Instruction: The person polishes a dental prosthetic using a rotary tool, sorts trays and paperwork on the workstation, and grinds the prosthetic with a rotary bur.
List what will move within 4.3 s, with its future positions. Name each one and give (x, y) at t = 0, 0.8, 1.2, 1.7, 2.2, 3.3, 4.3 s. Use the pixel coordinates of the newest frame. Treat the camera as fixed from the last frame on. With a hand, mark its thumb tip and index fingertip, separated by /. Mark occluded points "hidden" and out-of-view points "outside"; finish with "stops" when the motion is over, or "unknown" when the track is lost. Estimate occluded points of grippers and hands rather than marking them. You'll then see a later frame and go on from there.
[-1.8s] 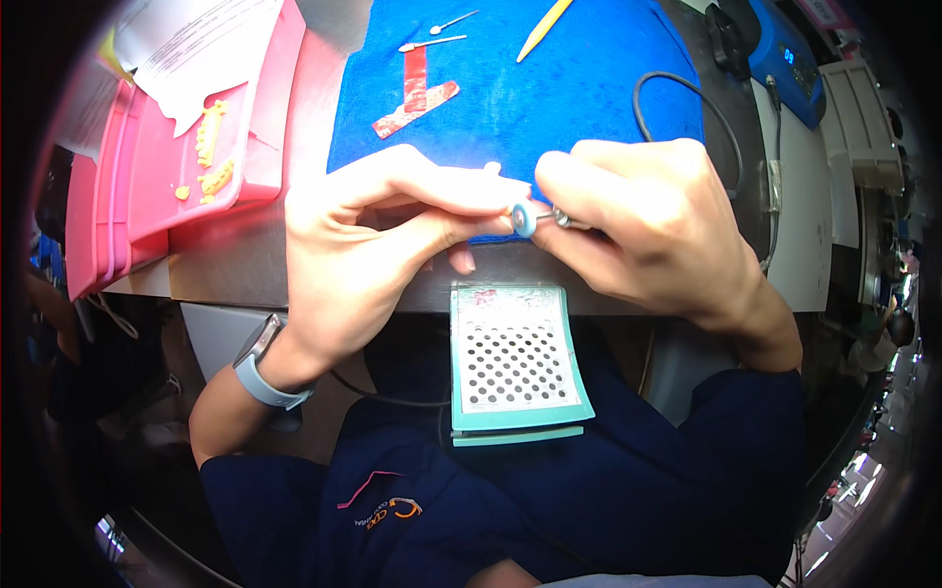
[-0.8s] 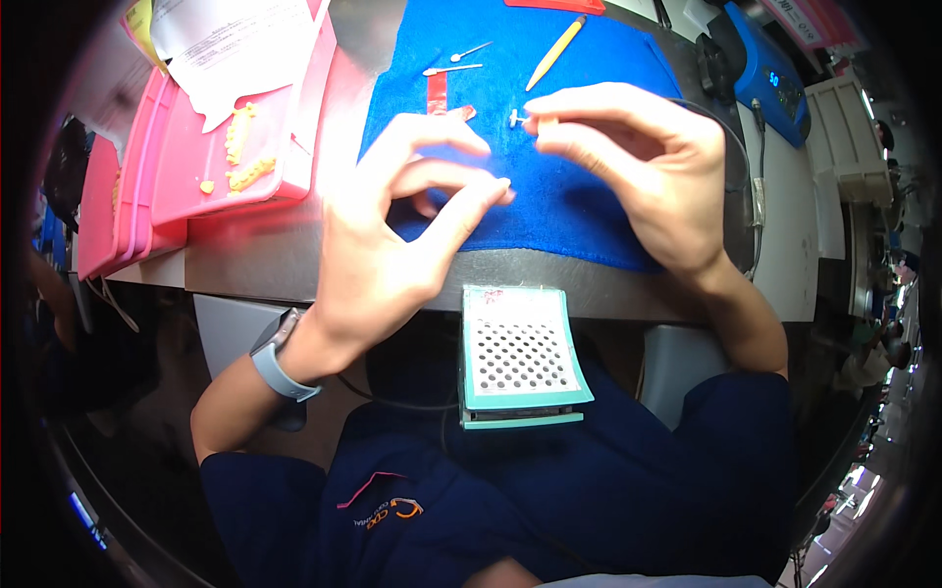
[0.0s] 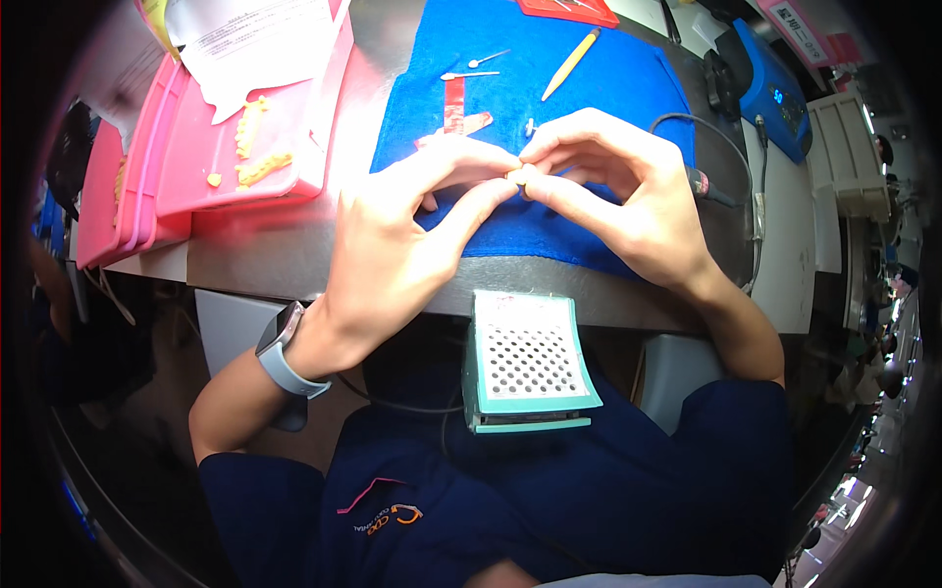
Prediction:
small ivory dental crown: (514, 175) (525, 170) (527, 171) (531, 175) (536, 183) (532, 191) (543, 198)
small yellowish tooth die model: (524, 179) (535, 179) (535, 181) (540, 181) (528, 193) (524, 200) (531, 205)
left hand: (494, 193)/(498, 166) (502, 190)/(506, 165) (503, 189)/(509, 170) (508, 191)/(512, 174) (503, 209)/(503, 172) (501, 222)/(496, 176) (503, 222)/(505, 181)
right hand: (537, 186)/(527, 157) (552, 189)/(540, 163) (549, 192)/(536, 165) (554, 197)/(543, 170) (544, 202)/(542, 174) (555, 205)/(553, 180) (561, 212)/(561, 192)

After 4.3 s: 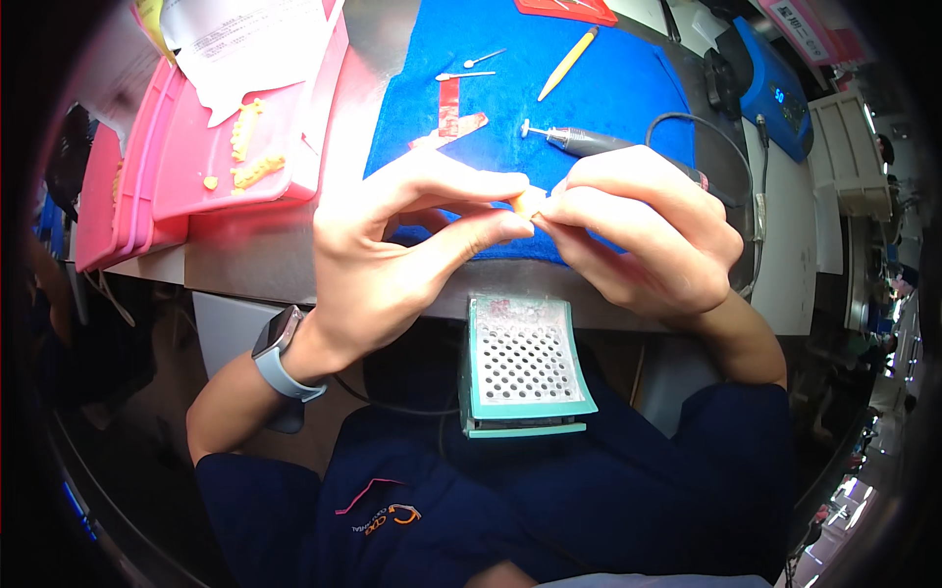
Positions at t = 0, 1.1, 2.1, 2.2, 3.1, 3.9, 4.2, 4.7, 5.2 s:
small ivory dental crown: (534, 198) (509, 197) (523, 200) (524, 200) (661, 39) (500, 38) (492, 33) (498, 129) (527, 171)
small yellowish tooth die model: (523, 206) (515, 206) (528, 217) (530, 216) (650, 34) (512, 31) (493, 33) (490, 137) (525, 182)
left hand: (495, 223)/(496, 182) (484, 227)/(485, 198) (484, 227)/(498, 184) (482, 228)/(499, 184) (544, 138)/outside (450, 92)/(454, 24) (452, 88)/(466, 12) (459, 154)/(469, 97) (496, 188)/(503, 155)
right hand: (553, 213)/(552, 192) (534, 225)/(523, 195) (541, 228)/(537, 172) (541, 226)/(538, 177) (660, 101)/(667, 14) (555, 71)/(515, 8) (528, 64)/(497, 14) (516, 172)/(508, 106) (537, 195)/(535, 162)

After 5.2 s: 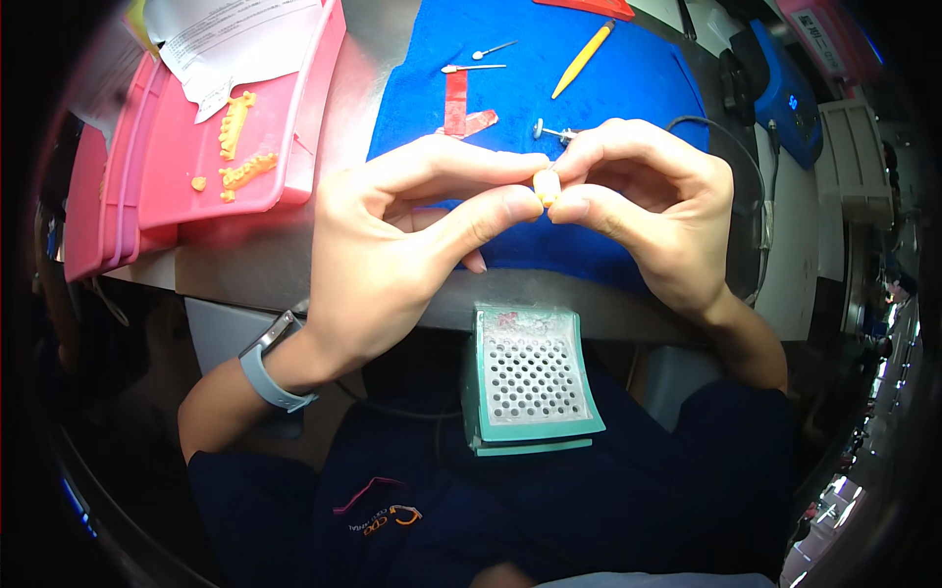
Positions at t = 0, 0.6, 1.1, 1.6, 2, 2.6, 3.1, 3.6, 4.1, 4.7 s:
rotary handpiece with blue polishing wheel: (574, 138) (574, 138) (574, 138) (574, 138) (574, 138) (574, 138) (586, 139) (638, 149) (618, 205) (607, 221)
small ivory dental crown: (546, 182) (540, 188) (541, 192) (538, 191) (540, 192) (541, 187) (525, 192) (533, 203) (539, 216) (542, 226)
small yellowish tooth die model: (548, 200) (544, 206) (535, 203) (545, 206) (545, 206) (539, 200) (540, 179) (548, 181) stops
left hand: (512, 200)/(520, 163) (509, 206)/(523, 166) (516, 219)/(530, 162) (513, 218)/(533, 165) (514, 220)/(535, 169) (515, 216)/(530, 166) (505, 205)/(507, 164) (512, 219)/(507, 187) (522, 229)/(513, 200) (515, 235)/(525, 213)
right hand: (555, 208)/(555, 173) (556, 218)/(551, 183) (555, 214)/(536, 188) (558, 219)/(541, 184) (556, 218)/(543, 185) (562, 214)/(540, 181) (554, 194)/(547, 162) (605, 158)/(613, 130) (575, 224)/(615, 192) (578, 232)/(605, 199)

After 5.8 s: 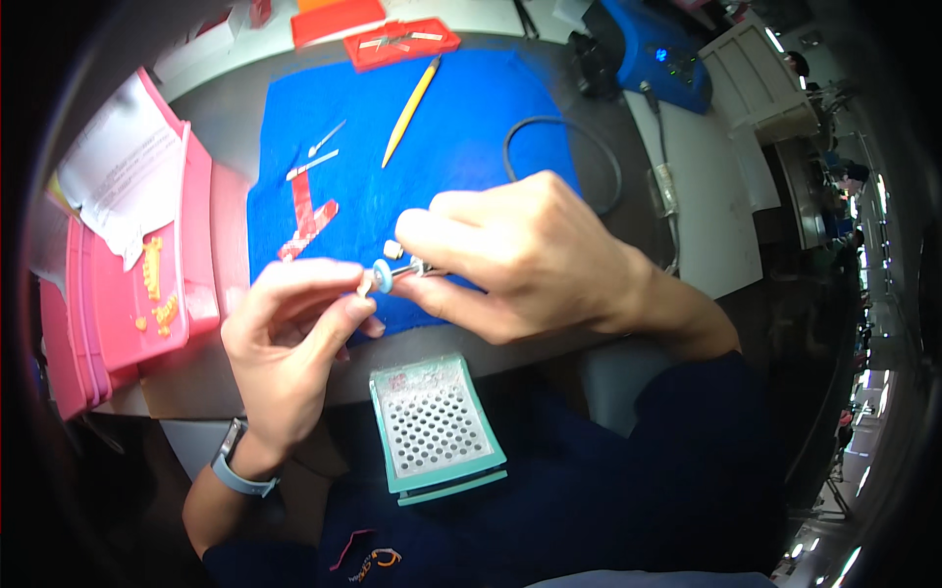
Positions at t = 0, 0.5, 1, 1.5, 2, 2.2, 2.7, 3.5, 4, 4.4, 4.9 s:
rotary handpiece with blue polishing wheel: (428, 269) (425, 269) (431, 273) (437, 260) (437, 270) (436, 273) (440, 279) (442, 287) (444, 295) (446, 296) (459, 267)
small ivory dental crown: (364, 285) (372, 293) (375, 296) (384, 282) (386, 290) (387, 293) (390, 297) (393, 298) (393, 301) (392, 303) (389, 295)
left hand: (358, 307)/(348, 282) (362, 310)/(360, 281) (367, 315)/(364, 286) (369, 303)/(359, 279) (370, 312)/(367, 287) (368, 314)/(371, 285) (366, 312)/(376, 291) (362, 312)/(375, 294) (362, 313)/(371, 296) (366, 315)/(372, 297) (379, 316)/(380, 280)
right hand: (406, 287)/(429, 256) (406, 290)/(422, 255) (404, 299)/(430, 260) (410, 287)/(433, 245) (412, 296)/(442, 258) (417, 293)/(443, 259) (425, 289)/(452, 264) (425, 289)/(455, 271) (431, 292)/(455, 274) (439, 291)/(460, 276) (425, 279)/(465, 259)

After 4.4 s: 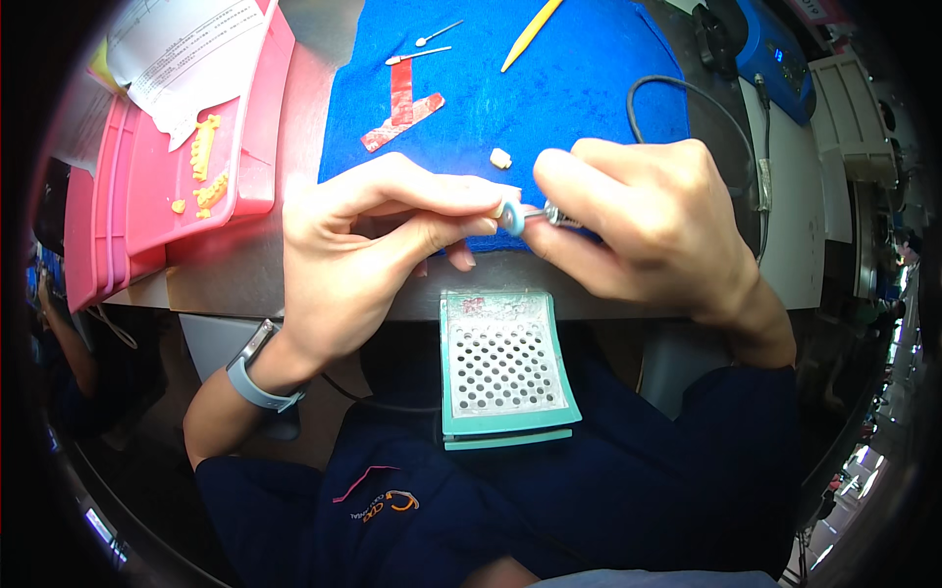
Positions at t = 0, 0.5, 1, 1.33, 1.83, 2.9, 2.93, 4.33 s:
rotary handpiece with blue polishing wheel: (564, 218) (592, 188) (565, 193) (562, 203) (564, 208) (565, 222) (561, 226) (573, 214)
left hand: (462, 218)/(476, 198) (478, 222)/(490, 181) (466, 220)/(478, 192) (464, 218)/(479, 196) (468, 212)/(460, 204) (468, 215)/(463, 204) stops
right hand: (546, 214)/(577, 202) (537, 195)/(592, 183) (530, 211)/(558, 173) (532, 213)/(557, 184) (538, 213)/(561, 194) (544, 222)/(564, 203) stops

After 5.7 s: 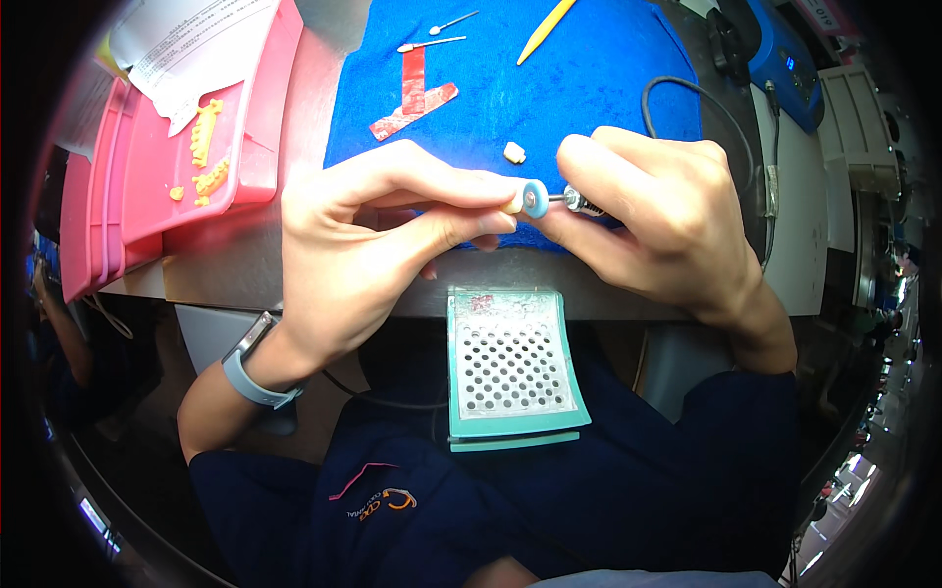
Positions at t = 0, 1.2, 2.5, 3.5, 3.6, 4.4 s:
right hand: (547, 207)/(582, 181) (558, 211)/(585, 193) stops

